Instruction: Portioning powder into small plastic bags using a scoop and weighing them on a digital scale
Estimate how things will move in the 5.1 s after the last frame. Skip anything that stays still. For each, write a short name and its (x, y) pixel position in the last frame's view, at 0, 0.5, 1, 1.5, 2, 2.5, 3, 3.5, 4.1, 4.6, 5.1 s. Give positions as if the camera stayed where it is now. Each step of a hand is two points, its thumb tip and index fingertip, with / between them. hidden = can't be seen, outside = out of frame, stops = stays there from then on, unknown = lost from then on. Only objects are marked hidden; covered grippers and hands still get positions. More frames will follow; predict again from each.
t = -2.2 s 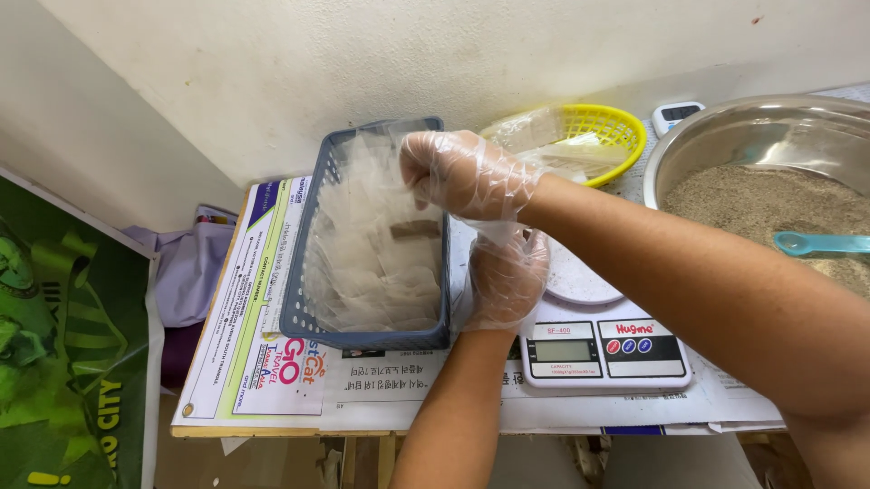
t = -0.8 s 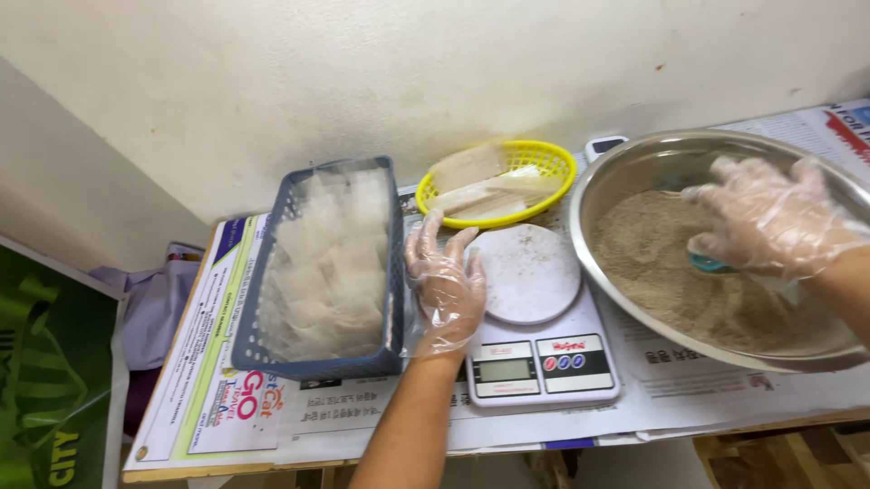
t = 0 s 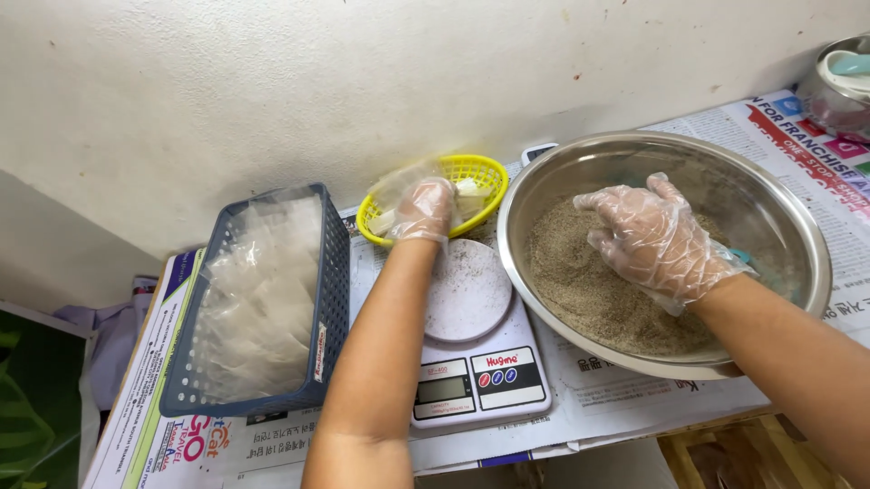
small clear plastic bag: hidden hidden hidden hidden (447, 170) (586, 207) (592, 230) (599, 217) (603, 230) (604, 224) (592, 219)
left hand: (444, 195)/(448, 202) (448, 200)/(445, 197) (447, 191)/(454, 178) (431, 180)/(438, 165) (440, 158)/(448, 144) (597, 194)/(574, 130) (596, 207)/(564, 169) (621, 236)/(593, 200) (593, 221)/(598, 229) (598, 213)/(598, 226) (565, 207)/(581, 218)
right hand: (595, 235)/(581, 202) (590, 235)/(583, 207) (587, 237)/(584, 210) (586, 236)/(582, 209) (582, 232)/(580, 205) (587, 208)/(593, 199) (601, 209)/(598, 209) (625, 174)/(628, 203) (619, 191)/(626, 228) (612, 185)/(620, 226) (621, 198)/(624, 198)

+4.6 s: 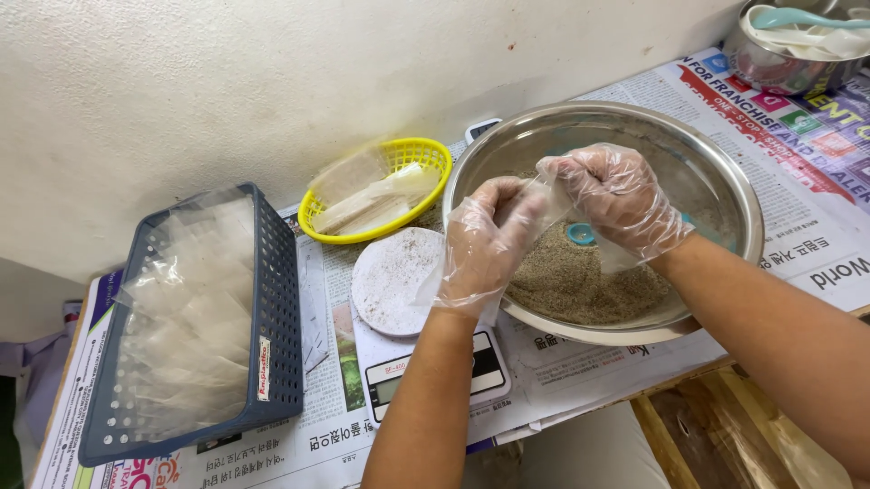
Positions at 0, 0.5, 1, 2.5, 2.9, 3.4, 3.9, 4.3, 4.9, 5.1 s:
light blue plastic scoop: (590, 234) (590, 234) (601, 233) (623, 179) (612, 136) (547, 176) (522, 184) (618, 172) (599, 219) (599, 219)
small clear plastic bag: (546, 201) (530, 200) (532, 203) (538, 200) (532, 198) (530, 214) (526, 220) (510, 206) (518, 203) (515, 210)
left hand: (538, 190)/(541, 203) (506, 186)/(524, 196) (506, 190)/(524, 207) (504, 191)/(522, 208) (503, 189)/(520, 207) (519, 198)/(530, 173) (521, 213)/(522, 169) (513, 204)/(502, 163) (518, 207)/(501, 159) (525, 207)/(506, 156)
right hand: (552, 159)/(563, 201) (564, 171)/(568, 171) (650, 222)/(649, 217) (661, 186)/(610, 177) (658, 140)/(596, 131) (597, 164)/(530, 159) (583, 176)/(535, 171) (648, 162)/(605, 171) (537, 194)/(521, 164) (540, 182)/(537, 182)

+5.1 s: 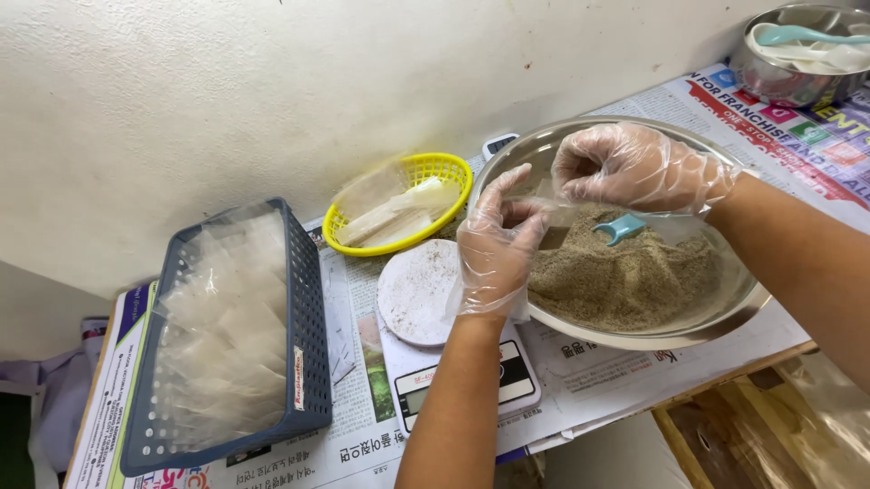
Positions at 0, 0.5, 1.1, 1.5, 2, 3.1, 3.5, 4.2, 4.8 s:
small clear plastic bag: (549, 217) (552, 204) (502, 167) (419, 303) (433, 287) (433, 286) (436, 286) (345, 200) (216, 287)
left hand: (553, 216)/(534, 167) (578, 242)/(558, 180) (431, 235)/(451, 212) (368, 259)/(348, 236) (362, 265)/(367, 234) (397, 272)/(391, 250) (437, 311)/(414, 252) (415, 272)/(387, 239) (418, 267)/(392, 249)
right hand: (567, 192)/(563, 192) (562, 153)/(556, 159) (503, 138)/(495, 135) (432, 256)/(422, 237) (442, 249)/(461, 220) (457, 247)/(464, 229) (460, 248)/(464, 234) (362, 181)/(361, 181) (238, 234)/(235, 247)

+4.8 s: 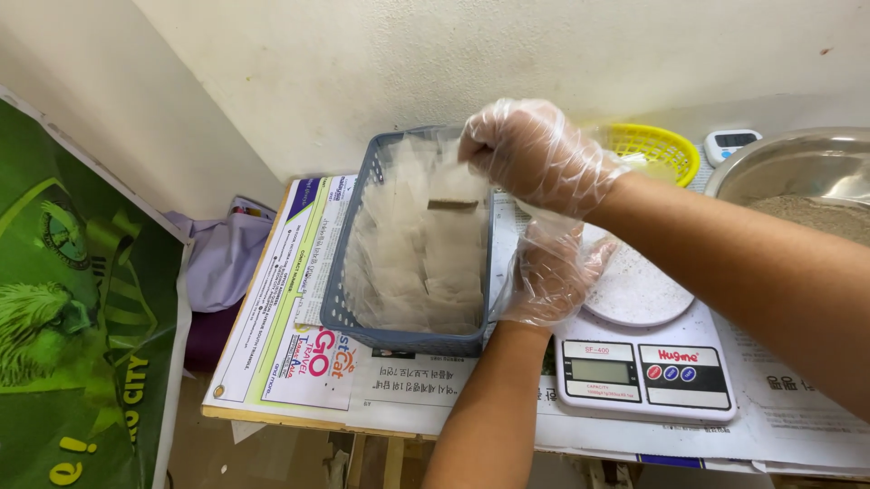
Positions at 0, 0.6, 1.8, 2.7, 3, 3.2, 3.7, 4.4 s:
small clear plastic bag: (455, 190) (462, 210) hidden hidden hidden hidden hidden hidden
small clear plastic bag: hidden hidden (577, 143) (609, 159) (716, 178) (758, 213) (802, 229) (817, 238)
left hand: (619, 239)/(587, 213) (613, 244)/(584, 226) (603, 245)/(596, 233) (598, 246)/(601, 227) (640, 257)/(632, 219) (732, 272)/(693, 190) (803, 273)/(781, 199) (794, 224)/(803, 229)
right hand: (476, 147)/(472, 159) (475, 157)/(468, 166) (596, 118)/(593, 134) (615, 166)/(619, 159) (716, 192)/(709, 181) (779, 235)/(771, 217) (836, 227)/(826, 223) (840, 215)/(824, 247)

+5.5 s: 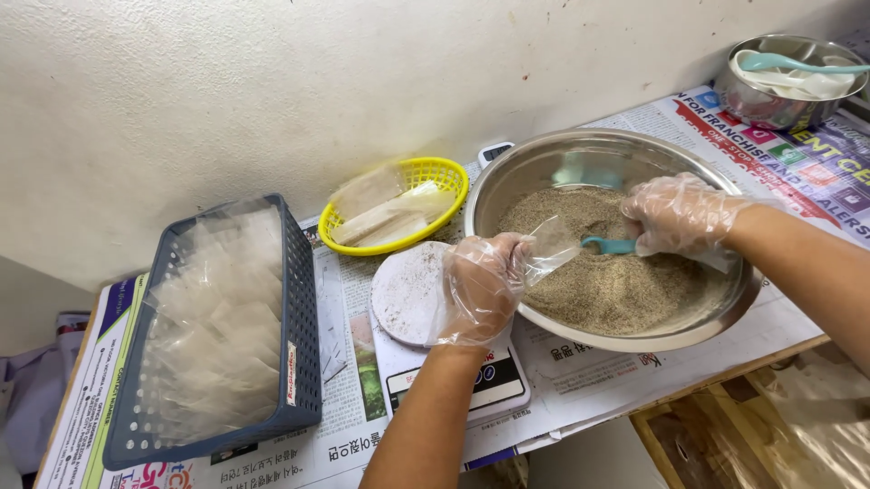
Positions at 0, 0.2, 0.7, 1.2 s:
light blue plastic scoop: (616, 246) (620, 244) (636, 192) (627, 215)
right hand: (644, 247)/(645, 241) (650, 248)/(650, 240) (659, 184)/(623, 181) (640, 224)/(619, 215)

